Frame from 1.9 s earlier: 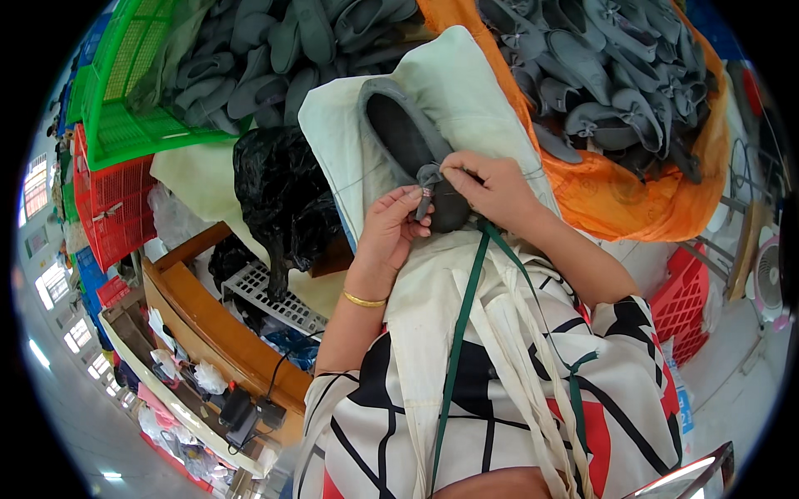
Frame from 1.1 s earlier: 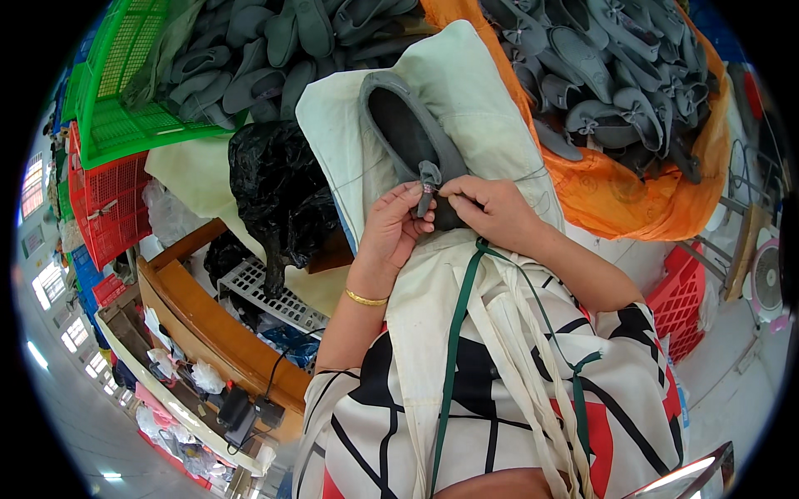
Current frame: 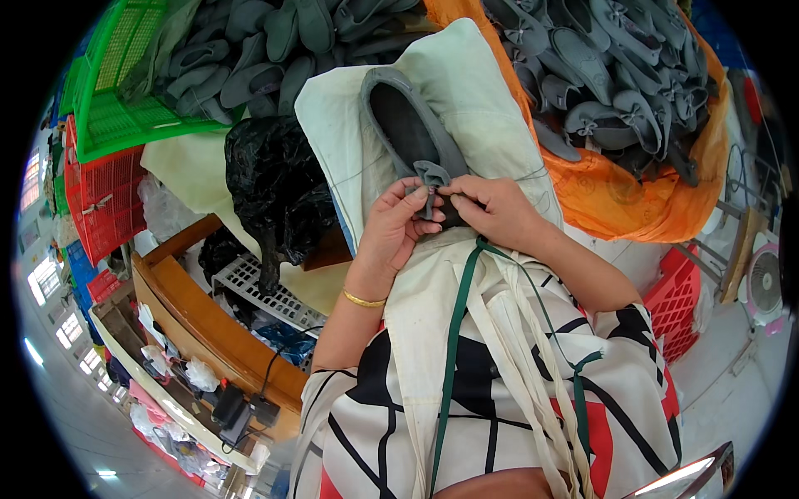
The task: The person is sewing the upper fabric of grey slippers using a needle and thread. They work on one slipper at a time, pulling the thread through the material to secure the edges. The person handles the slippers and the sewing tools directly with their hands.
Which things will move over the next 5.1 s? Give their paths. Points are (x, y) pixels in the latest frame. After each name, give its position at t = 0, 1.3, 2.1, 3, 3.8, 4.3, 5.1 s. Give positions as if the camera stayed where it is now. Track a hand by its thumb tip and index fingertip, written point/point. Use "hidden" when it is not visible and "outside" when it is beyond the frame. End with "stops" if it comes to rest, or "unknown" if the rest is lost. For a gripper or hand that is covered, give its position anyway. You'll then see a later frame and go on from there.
grey slipper with bow: (411, 142) (416, 142) (413, 140) (417, 160) stops
needle with grey thread: (436, 191) (457, 198) (441, 148) (427, 199) hidden hidden (438, 200)
left hand: (419, 190)/(427, 183) (444, 197)/(441, 191) (447, 204)/(441, 197) (434, 215)/(430, 201) (432, 226)/(433, 212) (429, 220)/(429, 207) (421, 232)/(428, 216)
right hand: (456, 201)/(445, 191) (466, 200)/(457, 198) (455, 164)/(442, 150) (433, 203)/(438, 198) unknown

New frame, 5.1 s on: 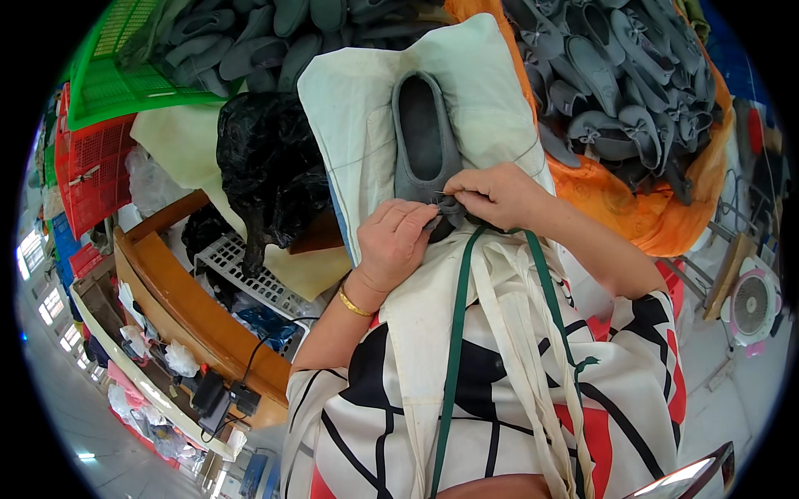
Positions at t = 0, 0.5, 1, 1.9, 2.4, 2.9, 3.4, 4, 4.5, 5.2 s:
needle with grey thread: (443, 193) (440, 193) (439, 189) (404, 166) (665, 25) (711, 40) (440, 201) (439, 202) (435, 200) (433, 199)
left hand: (422, 225)/(433, 209) (424, 222)/(433, 209) (430, 223)/(433, 211) (429, 220)/(433, 209) (436, 211)/(433, 199) (428, 213)/(426, 200) (422, 217)/(420, 211) (422, 214)/(417, 210) (418, 213)/(414, 208) (424, 218)/(424, 205)
right hand: (461, 199)/(451, 192) (459, 196)/(448, 190) (446, 193)/(445, 183) (411, 163)/(415, 169) (697, 16)/(692, 22) (686, 17)/(675, 26) (456, 212)/(451, 204) (460, 217)/(450, 207) (454, 222)/(456, 212) (443, 208)/(449, 200)

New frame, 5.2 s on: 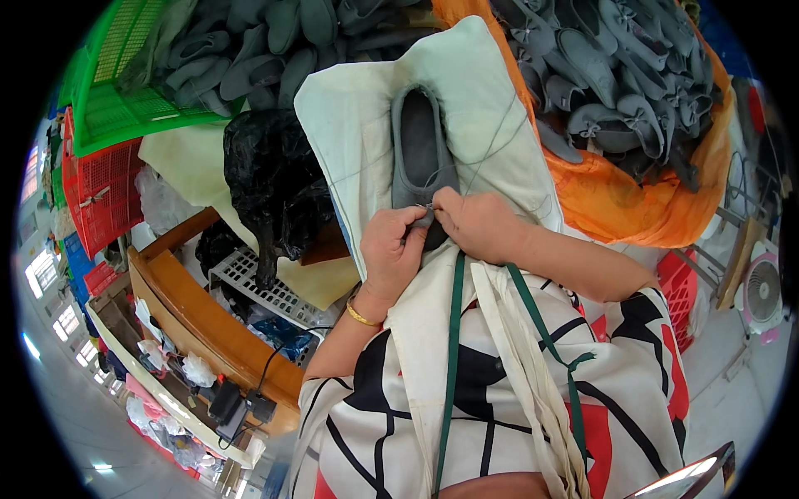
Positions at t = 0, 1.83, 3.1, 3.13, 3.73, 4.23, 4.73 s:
grey slipper with bow: (423, 162) (424, 165) (429, 163) (429, 163) (320, 174) (367, 179) (362, 167)
needle with grey thread: (431, 206) (648, 27) (437, 117) (438, 118) (544, 84) (516, 117) (382, 100)
left hand: (423, 225)/(422, 213) (422, 216)/(423, 203) (425, 221)/(402, 210) (427, 225)/(400, 214) (246, 178)/(252, 151) (324, 122)/(343, 116) (309, 122)/(299, 146)
right hand: (441, 214)/(447, 205) (660, 8)/(649, 7) (437, 138)/(451, 139) (438, 139)/(452, 139) (554, 87)/(558, 88) (523, 125)/(531, 121) (388, 111)/(387, 97)

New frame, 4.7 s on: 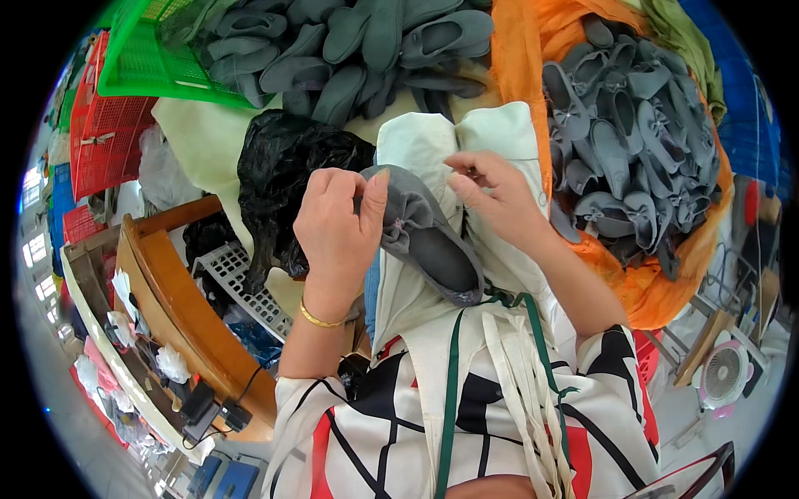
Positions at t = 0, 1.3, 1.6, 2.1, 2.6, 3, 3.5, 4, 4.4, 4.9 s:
needle with grey thread: (448, 170) (436, 189) (428, 185) (453, 193) (486, 156) (510, 166) (536, 213) (549, 221) (420, 209) (419, 207)
left hand: (384, 175)/(363, 192) (419, 222)/(407, 211) (418, 226)/(407, 219) (398, 197)/(401, 210) (396, 193)/(396, 206) (396, 193)/(396, 207) (415, 195)/(408, 190) (429, 188)/(400, 193) (399, 197)/(395, 200) (401, 197)/(397, 199)
right hand: (453, 184)/(452, 167) (439, 220)/(429, 201) (436, 221)/(431, 203) (458, 199)/(468, 195) (494, 145)/(504, 187) (516, 162)/(521, 199) (546, 220)/(539, 217) (555, 230)/(555, 215) (435, 220)/(433, 215) (436, 216)/(429, 211)

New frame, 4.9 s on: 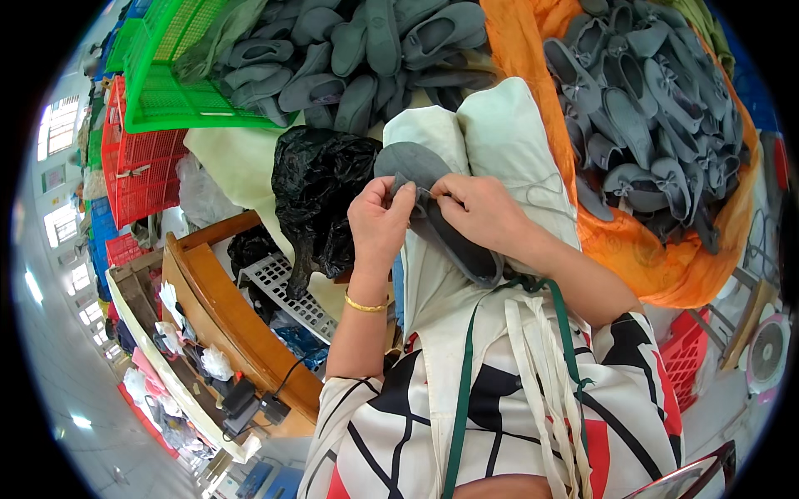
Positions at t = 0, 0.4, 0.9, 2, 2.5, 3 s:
needle with grey thread: (428, 192) (421, 191) (421, 190) (403, 183) (414, 164) (466, 132)
right hand: (445, 198)/(439, 195) (433, 195)/(434, 191) (438, 192)/(438, 190) (420, 177)/(424, 176) (428, 156)/(433, 155) (466, 142)/(463, 149)

